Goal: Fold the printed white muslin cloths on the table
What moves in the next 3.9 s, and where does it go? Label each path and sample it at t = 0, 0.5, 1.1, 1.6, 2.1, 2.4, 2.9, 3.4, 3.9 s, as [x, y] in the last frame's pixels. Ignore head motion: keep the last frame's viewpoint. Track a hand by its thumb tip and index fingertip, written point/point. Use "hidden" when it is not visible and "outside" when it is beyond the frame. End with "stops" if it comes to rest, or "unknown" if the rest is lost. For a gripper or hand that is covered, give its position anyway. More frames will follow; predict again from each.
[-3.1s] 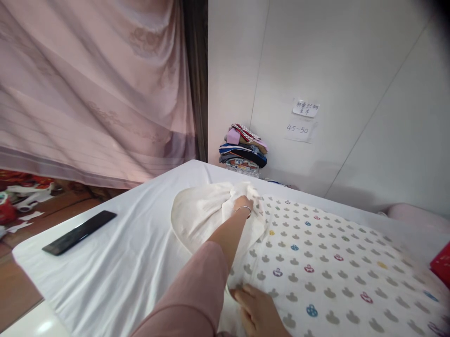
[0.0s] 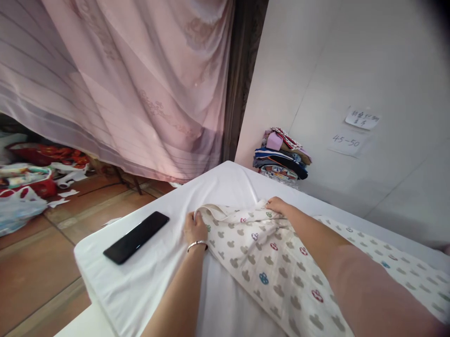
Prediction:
white mushroom-print muslin cloth: [299, 271] [278, 244] [287, 246] [292, 222] [296, 217] [297, 217] [297, 214] [294, 215] [290, 226]
left hand: [198, 213]/[199, 214] [193, 214]/[194, 216] [189, 213]/[190, 215] [196, 215]/[198, 215] [240, 239]/[243, 240] [240, 239]/[242, 243] [237, 235]/[239, 238] [189, 213]/[193, 215] [184, 214]/[188, 216]
right hand: [265, 205]/[268, 208] [254, 165]/[255, 162] [247, 203]/[244, 201] [226, 206]/[228, 197] [238, 189]/[239, 191] [240, 192]/[241, 188] [231, 186]/[230, 188] [227, 187]/[227, 186] [224, 207]/[222, 199]

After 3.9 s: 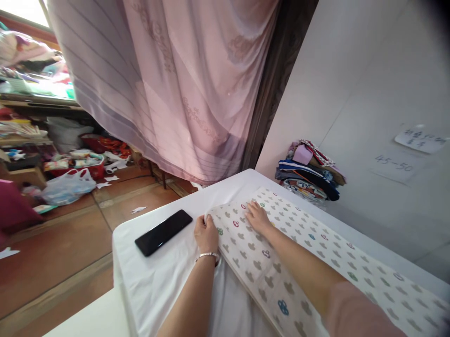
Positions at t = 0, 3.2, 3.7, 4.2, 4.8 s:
white mushroom-print muslin cloth: [323, 255] outside outside [388, 334] [354, 293]
left hand: [208, 216]/[211, 218] outside [284, 321]/[297, 317] [223, 264]/[226, 247] [214, 242]/[213, 239]

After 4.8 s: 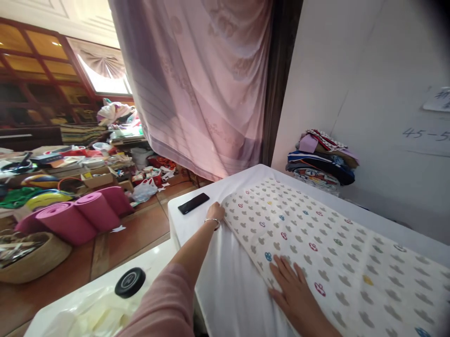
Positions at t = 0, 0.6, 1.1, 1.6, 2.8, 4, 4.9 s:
white mushroom-print muslin cloth: [330, 248] [329, 249] [349, 265] outside outside outside outside
left hand: [222, 210]/[222, 209] [221, 206]/[221, 209] [286, 209]/[285, 208] [365, 329]/[374, 332] outside outside outside
right hand: [272, 289]/[270, 264] [260, 288]/[257, 263] [323, 254]/[312, 244] unknown

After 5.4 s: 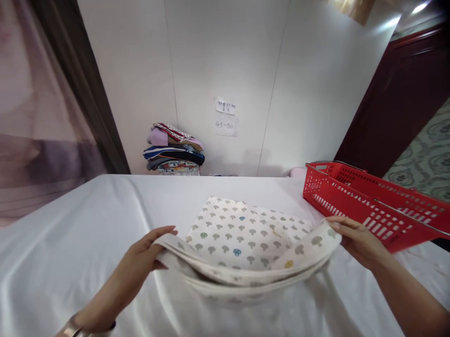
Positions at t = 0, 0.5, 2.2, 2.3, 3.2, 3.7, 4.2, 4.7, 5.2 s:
white mushroom-print muslin cloth: [246, 243] [253, 148] [198, 222] [197, 221] [199, 215] [200, 218] [201, 218] [200, 217] [200, 223]
left hand: [166, 233]/[171, 224] [155, 77]/[174, 96] [219, 255]/[222, 259] [219, 256]/[222, 259] [225, 261]/[226, 259] [248, 276]/[250, 260] [255, 280]/[255, 271] [255, 281]/[253, 278] [260, 283]/[253, 282]
right hand: [332, 223]/[327, 218] [331, 122]/[338, 116] [239, 199]/[239, 199] [236, 198]/[237, 198] unknown

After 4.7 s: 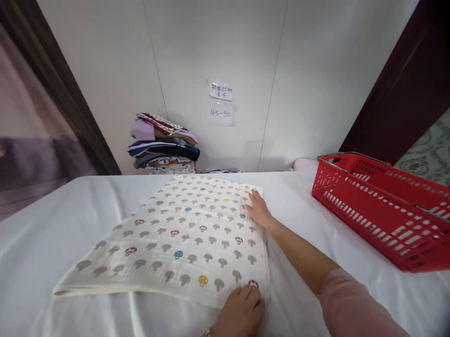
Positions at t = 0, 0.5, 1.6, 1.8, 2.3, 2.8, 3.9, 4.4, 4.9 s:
white mushroom-print muslin cloth: [193, 229] [195, 233] [204, 236] [202, 240] [200, 246] [199, 246] [201, 245] [202, 244] [201, 248]
left hand: [262, 313]/[260, 308] [268, 308]/[259, 307] [188, 304]/[196, 296] [174, 304]/[186, 288] [160, 308]/[163, 305] [172, 312]/[177, 308] [174, 311]/[178, 308] [175, 297]/[178, 299] [175, 289]/[172, 295]
right hand: [249, 206]/[249, 194] [248, 199]/[252, 194] [236, 328]/[225, 302] [220, 326]/[210, 307] [211, 302]/[207, 302] [202, 293]/[199, 297] [206, 289]/[202, 291] [204, 294]/[199, 296] [205, 295]/[196, 291]

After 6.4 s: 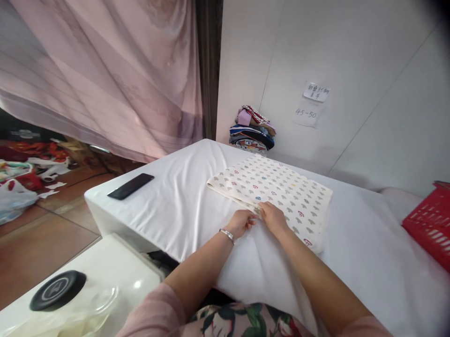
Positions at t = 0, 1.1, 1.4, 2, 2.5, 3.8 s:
left hand: [254, 216]/[255, 215] [258, 206]/[256, 208] stops

